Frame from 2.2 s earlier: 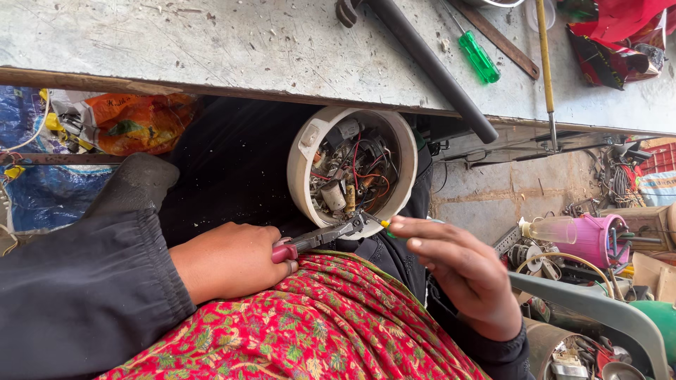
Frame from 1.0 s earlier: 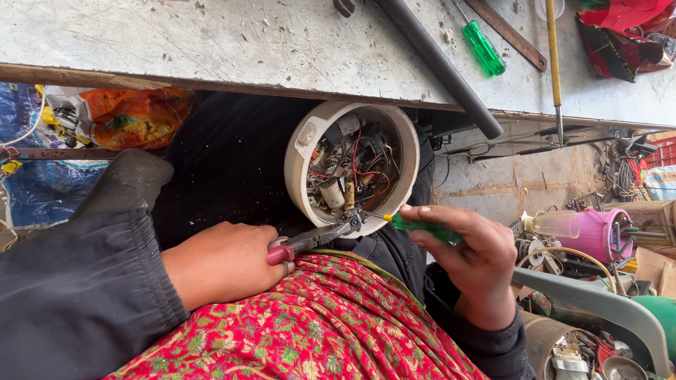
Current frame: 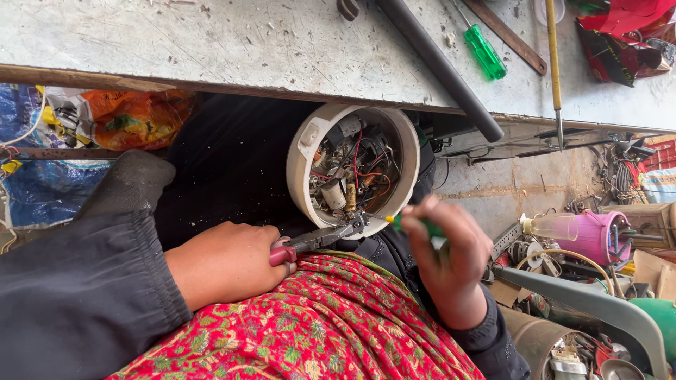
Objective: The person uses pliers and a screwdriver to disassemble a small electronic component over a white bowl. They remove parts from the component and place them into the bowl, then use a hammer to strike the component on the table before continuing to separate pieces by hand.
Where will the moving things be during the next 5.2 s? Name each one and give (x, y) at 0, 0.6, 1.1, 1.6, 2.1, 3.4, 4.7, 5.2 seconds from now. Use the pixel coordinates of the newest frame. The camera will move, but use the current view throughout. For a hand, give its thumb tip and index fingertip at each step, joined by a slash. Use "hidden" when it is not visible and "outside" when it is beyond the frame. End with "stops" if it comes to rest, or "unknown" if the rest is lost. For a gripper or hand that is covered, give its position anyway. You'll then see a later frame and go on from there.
pink-handled pliers: (300, 244) (299, 244) (299, 243) (298, 243) (297, 243) (295, 241) (291, 241) (286, 228)
green screwdriver with yellow collar: (412, 224) (405, 232) (411, 227) (403, 233) (403, 221) (407, 221) (400, 242) (462, 229)
left hand: (288, 268)/(266, 260) (290, 266)/(263, 260) (287, 266)/(264, 259) (288, 266)/(261, 260) (290, 265)/(261, 259) (286, 265)/(256, 258) (283, 264)/(254, 255) (281, 256)/(256, 246)
right hand: (407, 214)/(430, 202) (397, 238)/(406, 217) (399, 213)/(422, 202) (400, 244)/(408, 219) (413, 209)/(415, 198) (416, 203)/(430, 207) (380, 250)/(393, 231) (460, 227)/(487, 211)

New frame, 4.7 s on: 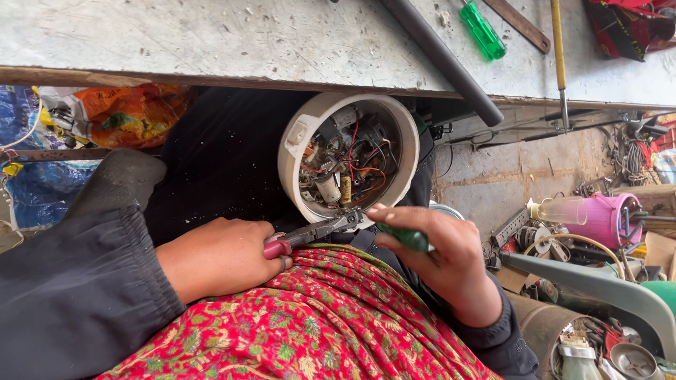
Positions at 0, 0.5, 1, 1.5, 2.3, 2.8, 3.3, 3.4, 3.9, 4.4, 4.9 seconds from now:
pink-handled pliers: (295, 239) (288, 226) (277, 214) (289, 220) (281, 231) (280, 224) (282, 233) (282, 235) (286, 228) (289, 225) (283, 222)
green screwdriver with yellow collar: (399, 232) (460, 215) (451, 200) (433, 212) (425, 225) (405, 200) (433, 193) (431, 191) (401, 214) (404, 210) (430, 199)
small metal electronic component: (354, 216) (355, 205) (348, 191) (370, 184) (382, 193) (369, 183) (367, 196) (366, 197) (368, 193) (373, 195) (358, 191)
left hand: (287, 262)/(259, 255) (284, 254)/(260, 246) (279, 241)/(249, 232) (290, 257)/(273, 254) (284, 258)/(278, 258) (285, 248)/(282, 249) (285, 261)/(280, 264) (283, 263)/(280, 267) (287, 256)/(283, 258) (287, 255)/(291, 255) (286, 252)/(261, 246)
right hand: (380, 242)/(390, 222) (457, 213)/(485, 195) (430, 206)/(430, 192) (386, 227)/(413, 187) (391, 221)/(415, 192) (369, 205)/(389, 167) (381, 219)/(384, 180) (380, 218)/(379, 182) (366, 227)/(375, 179) (373, 218)/(368, 178) (408, 204)/(419, 155)

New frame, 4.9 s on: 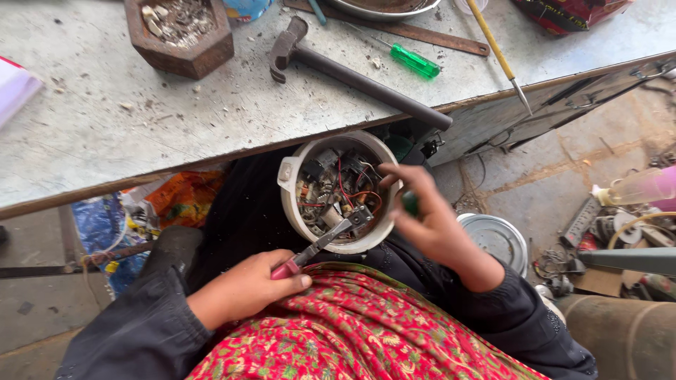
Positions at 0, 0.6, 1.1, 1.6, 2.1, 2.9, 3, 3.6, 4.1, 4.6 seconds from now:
pink-handled pliers: (302, 258) (301, 265) (302, 266) (300, 265) (288, 269) (296, 268) (296, 270) (296, 284) (304, 269) (302, 266)
green screwdriver with yellow collar: (410, 203) (395, 234) (405, 221) (401, 219) (401, 236) (400, 236) (402, 236) (407, 248) (394, 222) (395, 221)
small metal electronic component: (359, 216) (353, 234) (352, 234) (354, 233) (364, 231) (368, 229) (372, 229) (378, 246) (365, 218) (366, 219)
left hand: (307, 281)/(291, 283) (300, 285)/(283, 284) (299, 287)/(282, 286) (297, 289)/(281, 286) (289, 287)/(292, 309) (301, 289)/(304, 303) (301, 288)/(300, 303) (298, 308)/(285, 318) (311, 291)/(295, 289) (315, 290)/(303, 243)
right hand: (394, 213)/(385, 169) (366, 244)/(374, 229) (364, 248)/(362, 232) (369, 242)/(361, 227) (375, 258)/(361, 208) (366, 256)/(363, 218) (370, 255)/(370, 213) (388, 270)/(367, 231) (370, 236)/(359, 202) (367, 230)/(359, 214)

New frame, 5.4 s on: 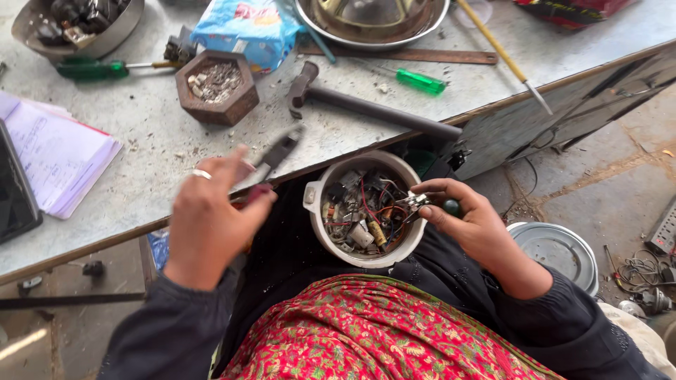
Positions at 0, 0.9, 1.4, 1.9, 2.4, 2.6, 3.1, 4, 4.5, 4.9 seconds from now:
pink-handled pliers: (257, 177) (193, 156) stops
green screwdriver with yellow collar: (451, 207) (423, 252) (403, 237) (391, 229) (388, 238) (385, 240) (392, 249) (369, 246) (372, 247) (371, 258)
small metal electronic component: (416, 202) (368, 268) (332, 258) (308, 232) (300, 230) (300, 232) (302, 244) stops
left hand: (268, 195)/(242, 151) (358, 295)/(365, 247) (317, 258)/(338, 238) (306, 242)/(316, 214) (292, 239)/(307, 211) (293, 242)/(310, 213) (303, 264)/(310, 230) stops
right hand: (422, 210)/(416, 190) (387, 256)/(386, 244) (436, 221)/(444, 215) (405, 242)/(401, 219) (403, 253)/(383, 228) (400, 254)/(379, 229) (408, 253)/(394, 248) (372, 257)/(354, 234) (372, 261)/(363, 237) (371, 255)/(357, 265)

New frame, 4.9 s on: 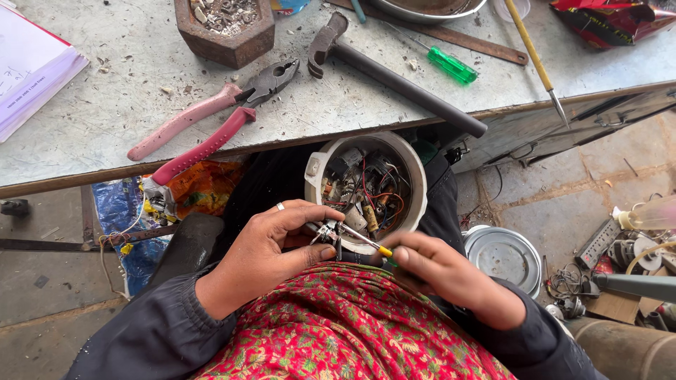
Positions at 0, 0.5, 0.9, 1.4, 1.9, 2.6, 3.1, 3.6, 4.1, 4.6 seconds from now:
green screwdriver with yellow collar: (394, 256) (405, 250) (398, 251) (404, 250) (405, 249) (402, 254) (403, 252) (395, 244) (415, 226) hidden
small metal electronic component: (328, 233) (328, 235) (328, 236) (331, 241) (332, 240) (333, 241) (331, 240) (335, 242) (350, 263) (334, 236)
left hand: (329, 255)/(340, 220) (329, 258)/(337, 221) (328, 259)/(338, 222) (329, 264)/(339, 226) (332, 263)/(340, 225) (333, 265)/(340, 227) (333, 262)/(340, 225) (335, 263)/(343, 227) (349, 284)/(357, 252) (333, 249)/(346, 220)
right hand: (396, 253)/(377, 261) (402, 263)/(400, 248) (396, 262)/(394, 250) (393, 262)/(396, 247) (390, 260)/(400, 234) (405, 267)/(396, 248) (404, 266)/(397, 244) (397, 260)/(391, 229) (416, 249)/(399, 236) (403, 261)/(389, 248)

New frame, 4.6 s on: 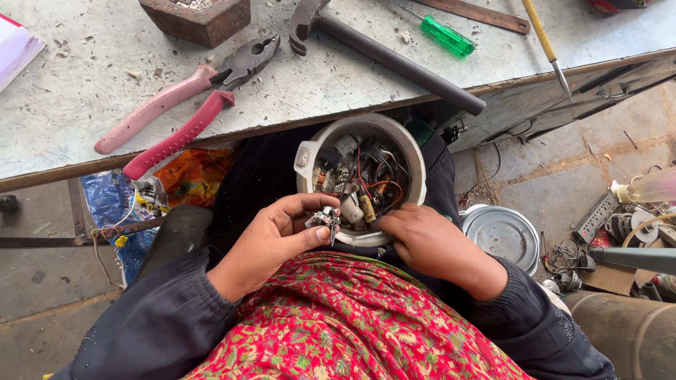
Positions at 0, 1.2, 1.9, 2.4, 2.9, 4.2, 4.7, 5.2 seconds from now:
green screwdriver with yellow collar: hidden (385, 268) (404, 252) (399, 258) (399, 264) (390, 241) (398, 228) (387, 244)
small metal electronic component: (325, 220) (350, 255) (347, 250) (327, 234) (330, 240) (328, 239) (324, 232) (344, 239)
left hand: (325, 233)/(337, 202) (345, 258)/(364, 241) (341, 258)/(358, 234) (324, 250)/(340, 218) (327, 261)/(341, 227) (328, 261)/(337, 222) (326, 250)/(334, 217) (341, 256)/(355, 223)
right hand: (398, 243)/(383, 229) (370, 261)/(366, 241) (383, 253)/(379, 228) (401, 273)/(379, 239) (407, 276)/(381, 248) (403, 257)/(388, 226) (411, 244)/(386, 216) (367, 253)/(369, 235)

